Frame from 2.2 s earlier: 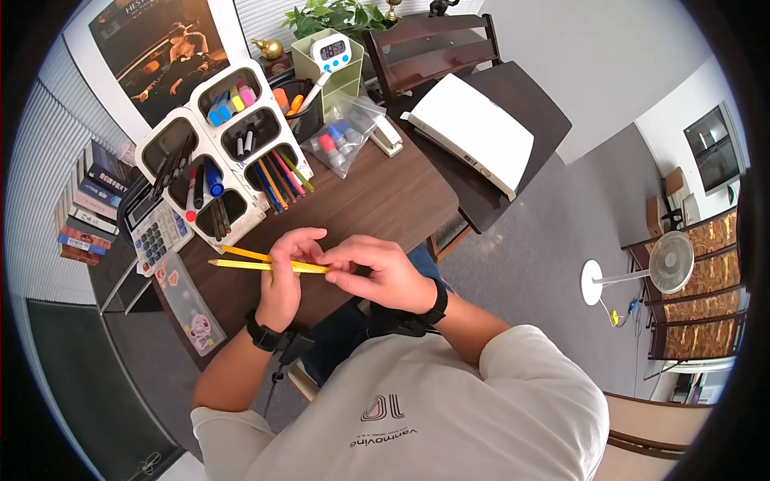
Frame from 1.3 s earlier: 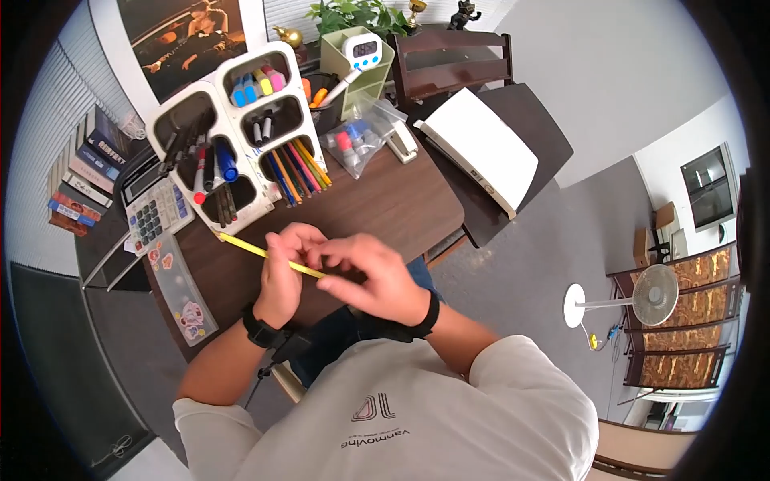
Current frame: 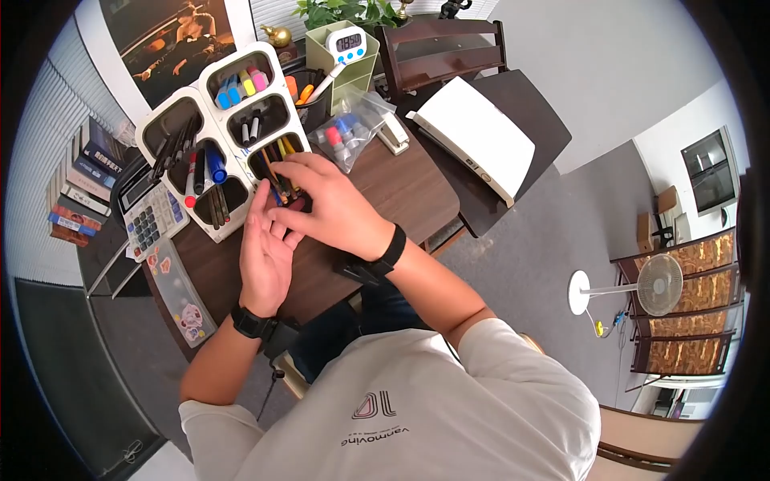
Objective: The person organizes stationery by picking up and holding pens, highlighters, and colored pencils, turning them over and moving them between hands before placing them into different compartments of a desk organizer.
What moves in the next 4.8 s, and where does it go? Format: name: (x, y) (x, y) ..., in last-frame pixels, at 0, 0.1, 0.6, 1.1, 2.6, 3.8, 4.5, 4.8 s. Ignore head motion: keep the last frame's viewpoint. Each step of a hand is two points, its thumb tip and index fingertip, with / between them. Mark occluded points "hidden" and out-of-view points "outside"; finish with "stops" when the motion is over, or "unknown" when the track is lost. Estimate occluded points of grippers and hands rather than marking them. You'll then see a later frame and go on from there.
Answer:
bunch of colored pencils: (280, 172) (278, 172) (307, 217) (289, 230) (304, 196) (340, 203) (276, 242) (276, 235)
bright blue pencil: hidden hidden hidden (273, 226) (288, 199) (326, 189) hidden hidden
left hand: (248, 214)/(269, 182) (243, 211)/(266, 180) (272, 219)/(306, 215) (312, 236)/(328, 253) (317, 233)/(308, 209) (300, 247)/(292, 190) (299, 232)/(303, 225) (288, 227)/(296, 217)
right hand: (278, 211)/(279, 163) (275, 213)/(271, 174) (320, 270)/(314, 256) (328, 319)/(317, 297) (302, 215)/(283, 204) (309, 212)/(307, 209) (307, 258)/(301, 226) (316, 265)/(313, 238)

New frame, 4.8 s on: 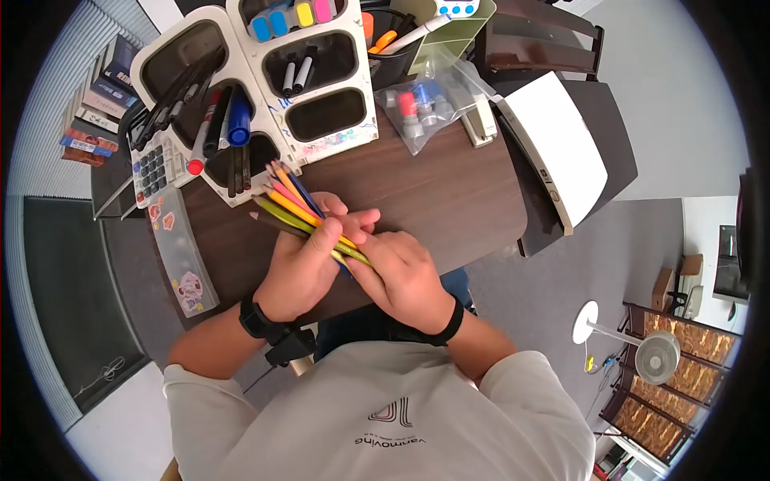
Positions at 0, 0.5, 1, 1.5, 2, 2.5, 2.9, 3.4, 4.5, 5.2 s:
bunch of colored pencils: (307, 219) (331, 231) (315, 242) (327, 245) (333, 246) (333, 244) (334, 247) (333, 245) (340, 247) (339, 247)
golden yellow pencil: (308, 218) (338, 218) (335, 226) (332, 235) (347, 224) (347, 231) (368, 167) (323, 142) stops
lemon yellow pencil: hidden (333, 258) (292, 220) (321, 252) (327, 254) (326, 250) (326, 254) (327, 253) (337, 253) (336, 253)
olive green pencil: (301, 225) (349, 230) (333, 138) (312, 144) stops
pink pencil: (296, 202) (355, 255) (349, 247) (344, 240) (339, 232) (340, 237) (346, 242) (343, 238) (342, 141) (325, 139)
dark brown pencil: hidden (287, 220) (298, 232) (309, 244) (320, 255) (318, 253) (320, 256) (320, 255) (332, 257) (331, 257)
left hand: (325, 217)/(338, 205) (321, 209)/(344, 196) (306, 206)/(329, 219) (320, 230)/(341, 214) (337, 224)/(346, 202) (333, 222)/(345, 202) (326, 223)/(350, 203) (324, 222)/(355, 207) (333, 233)/(362, 203) (331, 232)/(359, 206)
right hand: (349, 267)/(354, 235) (386, 251)/(389, 230) (340, 189)/(339, 148) (339, 220)/(351, 170) (382, 290)/(382, 270) (381, 307)/(376, 280) (392, 228)/(394, 201) (359, 199)/(342, 162) (360, 196)/(350, 160) (350, 197)/(338, 153)

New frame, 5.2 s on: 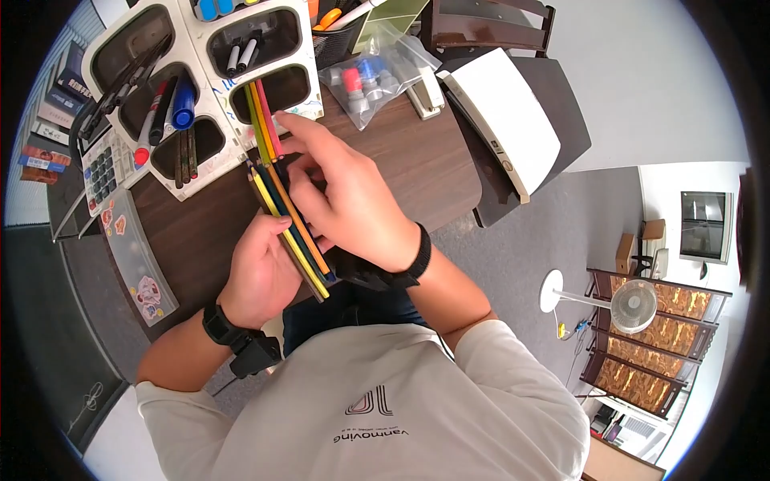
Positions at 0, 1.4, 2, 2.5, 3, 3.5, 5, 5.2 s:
light orange pencil: (297, 219) (283, 113) (274, 117) stops
dark teal pencil: (294, 228) (305, 229) (295, 203) (354, 182) (285, 117) stops
navy blue pencil: hidden hidden hidden (307, 220) (306, 216) (308, 221) (285, 115) (285, 115)
reddish brown pencil: hidden hidden hidden (300, 224) (299, 221) (299, 221) (312, 214) (362, 219)
dark brown pencil: (284, 240) (287, 240) (285, 239) (288, 238) (284, 234) (288, 237) (295, 233) (297, 231)
left hand: (282, 214)/(308, 185) (291, 221)/(311, 190) (296, 210)/(307, 188) (281, 206)/(316, 183) (282, 211)/(308, 181) (299, 210)/(309, 183) (300, 210)/(310, 178) (286, 214)/(309, 176)
right hand: (298, 174)/(284, 129) (283, 165)/(292, 143) (332, 287)/(320, 252) (382, 253)/(386, 230) (293, 169)/(291, 128) (337, 293)/(327, 268) (341, 294)/(335, 271) (383, 284)/(386, 263)

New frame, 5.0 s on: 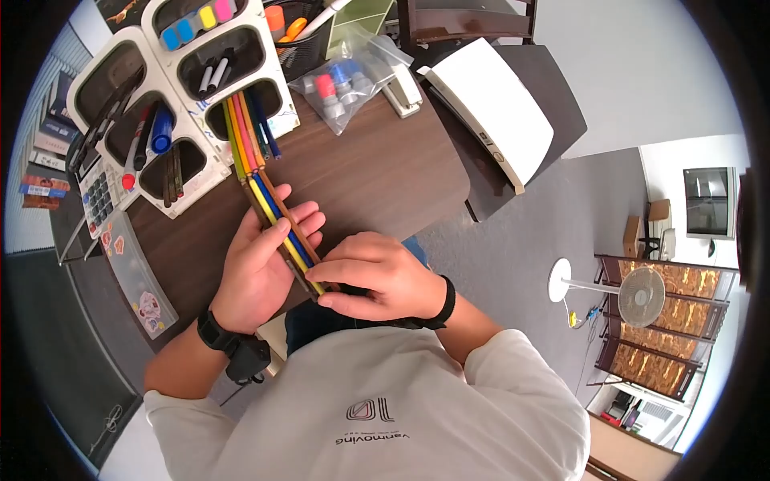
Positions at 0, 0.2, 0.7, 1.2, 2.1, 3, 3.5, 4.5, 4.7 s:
bunch of colored pencils: (283, 233) (284, 234) (289, 230) (289, 225) (281, 233) (291, 236) (277, 200) (255, 132) (255, 132)
lemon yellow pencil: (283, 237) (285, 236) (292, 232) (291, 227) (284, 232) (296, 242) (296, 135) (276, 115) (276, 115)
reddish brown pencil: (291, 222) (333, 224) (262, 113) (259, 127) stops
bright blue pencil: (285, 230) (288, 229) (294, 226) (290, 220) (298, 154) (273, 122) stops
dark brown pencil: (278, 242) (280, 240) (281, 238) (282, 232) (273, 236) (283, 237) (242, 225) (225, 211) (238, 227)
left hand: (280, 220)/(290, 186) (267, 224)/(289, 185) (276, 225)/(288, 182) (280, 221)/(283, 183) (252, 216)/(279, 179) (264, 211)/(286, 190) (221, 211)/(233, 175) (205, 202)/(231, 189) (211, 203)/(246, 194)
right hand: (325, 299)/(315, 277) (360, 287)/(360, 267) (277, 162)/(276, 131) (314, 294)/(301, 267) (344, 218)/(344, 203) (317, 316)/(305, 272) (298, 196)/(302, 149) (290, 284)/(272, 255) (295, 300)/(275, 280)

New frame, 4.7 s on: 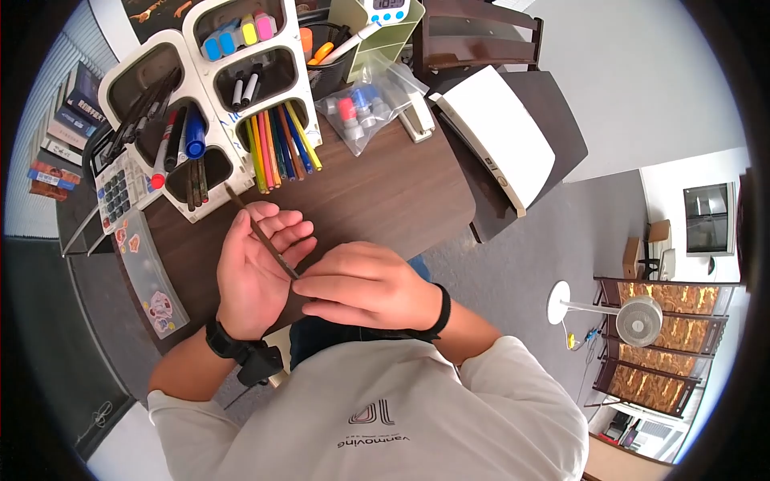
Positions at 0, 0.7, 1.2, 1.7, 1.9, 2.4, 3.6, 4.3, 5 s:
bunch of colored pencils: (279, 147) (279, 147) (280, 149) (313, 219) (297, 239) (234, 236) (325, 224) (284, 225) (267, 232)
lemon yellow pencil: (304, 136) (304, 136) (296, 142) (329, 212) hidden hidden hidden (291, 223) (279, 228)
olive green pencil: (254, 155) (254, 155) (246, 161) (278, 236) hidden hidden hidden hidden hidden
pink pencil: (266, 150) hidden hidden hidden hidden hidden (316, 222) hidden hidden
reddish brown pencil: (291, 143) hidden hidden (307, 206) hidden hidden hidden hidden hidden
bright blue pencil: (297, 139) (289, 146) (283, 151) hidden hidden hidden hidden (301, 220) (267, 141)
dark brown pencil: (263, 234) (272, 146) (277, 167) (282, 185) hidden hidden hidden hidden hidden
left hand: (236, 211)/(271, 205) (231, 201)/(251, 163) (209, 214)/(232, 195) (256, 211)/(287, 187) (320, 279)/(312, 212) (278, 232)/(259, 218) (331, 247)/(319, 211) (294, 225)/(317, 216) (285, 230)/(298, 227)
right hand: (314, 306)/(299, 285) (295, 181)/(292, 154) (278, 119)/(239, 174) (304, 268)/(312, 287) (308, 290)/(307, 271) (284, 262)/(281, 226) (316, 241)/(304, 226) (323, 287)/(333, 255) (295, 179)/(280, 169)

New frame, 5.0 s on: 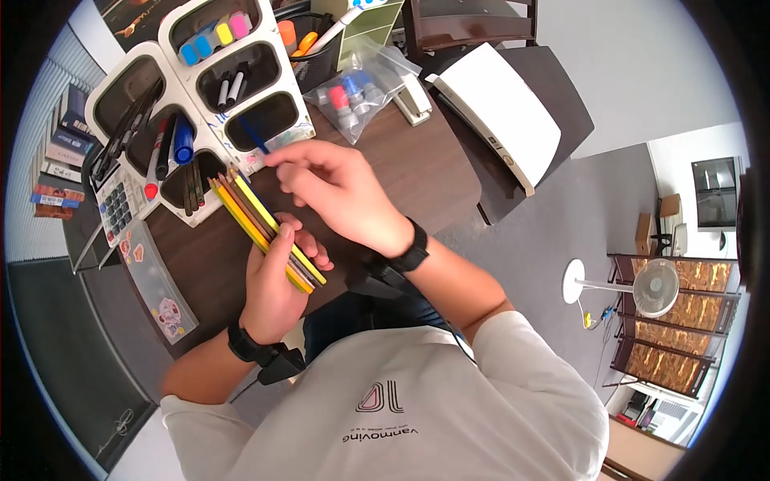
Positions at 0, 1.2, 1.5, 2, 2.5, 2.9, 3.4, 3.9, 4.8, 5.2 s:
lemon yellow pencil: (277, 225) (321, 169) (271, 141) (264, 142) (257, 149) stops
pink pencil: hidden hidden (253, 222) (257, 224) (256, 223) (257, 223) (244, 236) (249, 224) stops
navy blue pencil: hidden hidden (277, 220) (277, 222) (279, 222) (280, 221) (262, 226) (270, 218) (261, 215) (324, 182)
bright blue pencil: (255, 138) (250, 154) stops
dark brown pencil: hidden hidden hidden hidden hidden hidden (269, 231) (305, 159) (264, 150) (264, 150)
left hand: (282, 226)/(296, 223) (281, 225)/(296, 207) (280, 227)/(296, 205) (277, 229)/(293, 205) (277, 227)/(292, 207) (277, 229)/(293, 208) (273, 235)/(283, 221) (268, 225)/(285, 209) (270, 231)/(285, 211) (263, 224)/(284, 201)
right hand: (287, 174)/(272, 165) (357, 223)/(345, 205) (283, 152)/(269, 147) (264, 156)/(264, 129) (265, 158)/(251, 136) (266, 152)/(253, 132) (318, 259)/(326, 225) (345, 204)/(330, 176) (313, 257)/(316, 244) (371, 222)/(369, 211)

